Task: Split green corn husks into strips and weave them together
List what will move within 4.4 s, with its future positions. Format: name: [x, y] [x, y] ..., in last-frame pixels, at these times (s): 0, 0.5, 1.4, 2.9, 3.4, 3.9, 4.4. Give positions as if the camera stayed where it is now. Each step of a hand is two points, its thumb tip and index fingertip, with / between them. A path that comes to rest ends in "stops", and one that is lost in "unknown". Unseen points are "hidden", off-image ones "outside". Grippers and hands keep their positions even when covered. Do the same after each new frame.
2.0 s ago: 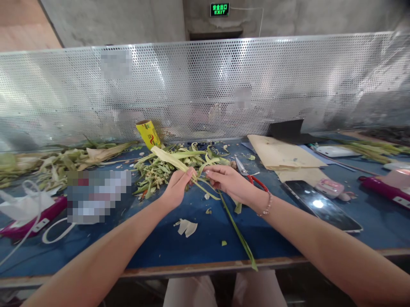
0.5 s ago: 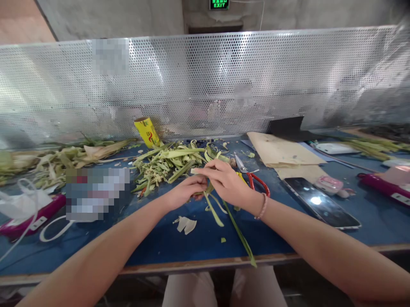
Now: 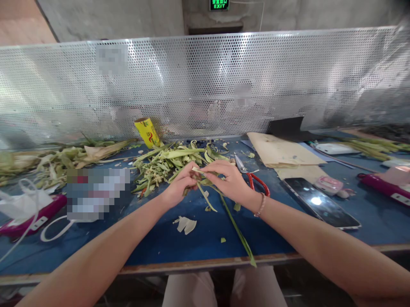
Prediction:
pale green corn husk strips: [199, 177] [199, 175] [200, 173] [200, 168] [204, 171] [201, 167] [194, 161]
left hand: [196, 184]/[196, 176] [194, 182]/[195, 172] [199, 172]/[200, 176] [189, 162]/[190, 170] [195, 168]/[194, 173] [188, 164]/[189, 168] [171, 158]/[173, 158]
right hand: [205, 174]/[199, 174] [209, 172]/[200, 169] [206, 172]/[200, 170] [217, 163]/[223, 179] [204, 177]/[201, 172] [206, 173]/[202, 170] [207, 167]/[204, 167]

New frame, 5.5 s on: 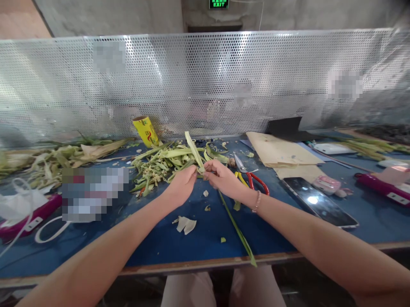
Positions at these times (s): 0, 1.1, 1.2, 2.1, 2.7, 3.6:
left hand: [195, 173]/[195, 181] [199, 171]/[203, 168] [198, 170]/[204, 170] [199, 172]/[189, 180] [196, 165]/[195, 173] [199, 171]/[200, 174]

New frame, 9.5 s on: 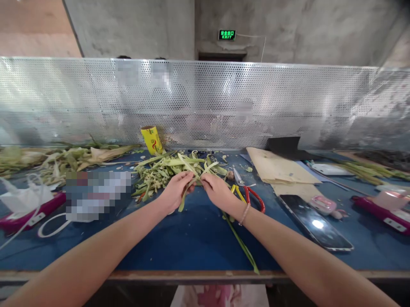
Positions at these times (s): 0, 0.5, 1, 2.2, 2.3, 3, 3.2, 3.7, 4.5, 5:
pale green corn husk strips: [197, 177] [192, 177] [191, 172] [201, 175] [201, 176] [200, 176] [201, 177] [204, 171] [201, 186] [204, 191]
left hand: [198, 175]/[195, 180] [193, 173]/[188, 183] [193, 172]/[186, 182] [195, 176]/[196, 180] [200, 182]/[198, 188] [198, 184]/[199, 190] [199, 185]/[200, 191] [197, 178]/[199, 173] [195, 181]/[198, 183] [199, 185]/[201, 188]
right hand: [203, 182]/[201, 187] [198, 185]/[196, 190] [201, 183]/[198, 182] [204, 179]/[204, 182] [204, 180]/[203, 183] [203, 185]/[202, 189] [204, 187]/[205, 191] [204, 177]/[207, 183] [208, 179]/[207, 177] [206, 186]/[206, 190]

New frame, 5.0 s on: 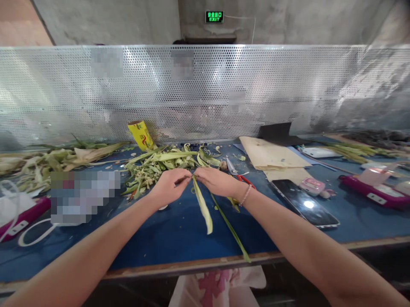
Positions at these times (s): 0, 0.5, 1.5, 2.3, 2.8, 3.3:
pale green corn husk strips: [195, 184] [198, 183] [187, 176] [188, 174] [188, 177] [188, 178]
left hand: [190, 178]/[192, 181] [192, 179]/[194, 182] [181, 167]/[185, 165] [190, 178]/[194, 176] [187, 173]/[188, 179] [187, 171]/[189, 175]
right hand: [197, 178]/[197, 183] [199, 178]/[197, 184] [194, 173]/[192, 178] [192, 174]/[194, 180] [192, 175]/[190, 181] [196, 172]/[193, 172]

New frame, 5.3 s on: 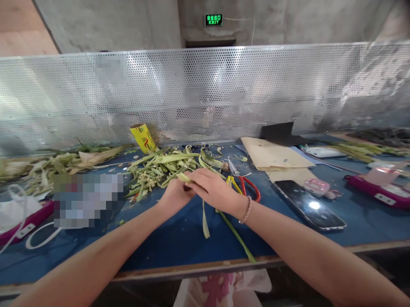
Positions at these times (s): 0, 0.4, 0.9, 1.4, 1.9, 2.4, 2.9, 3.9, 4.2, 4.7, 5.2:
pale green corn husk strips: [191, 182] [198, 182] [193, 178] [194, 179] [194, 183] [198, 192] [198, 175] [193, 173] [191, 181] [194, 183] [194, 192]
left hand: [194, 186]/[196, 186] [199, 187]/[202, 181] [190, 173]/[189, 176] [195, 179]/[189, 184] [193, 177]/[188, 181] [195, 178]/[190, 181] [195, 183]/[189, 184] [195, 182]/[193, 179] [197, 184]/[193, 188] [196, 183]/[197, 187] [197, 182]/[198, 184]
right hand: [189, 184]/[183, 185] [196, 174]/[196, 174] [201, 170]/[200, 168] [201, 168]/[202, 167] [201, 179]/[199, 179] [192, 192]/[193, 190] [190, 178]/[198, 179] [195, 175]/[189, 178] [190, 179]/[190, 179] [196, 173]/[203, 186] [193, 179]/[185, 178]

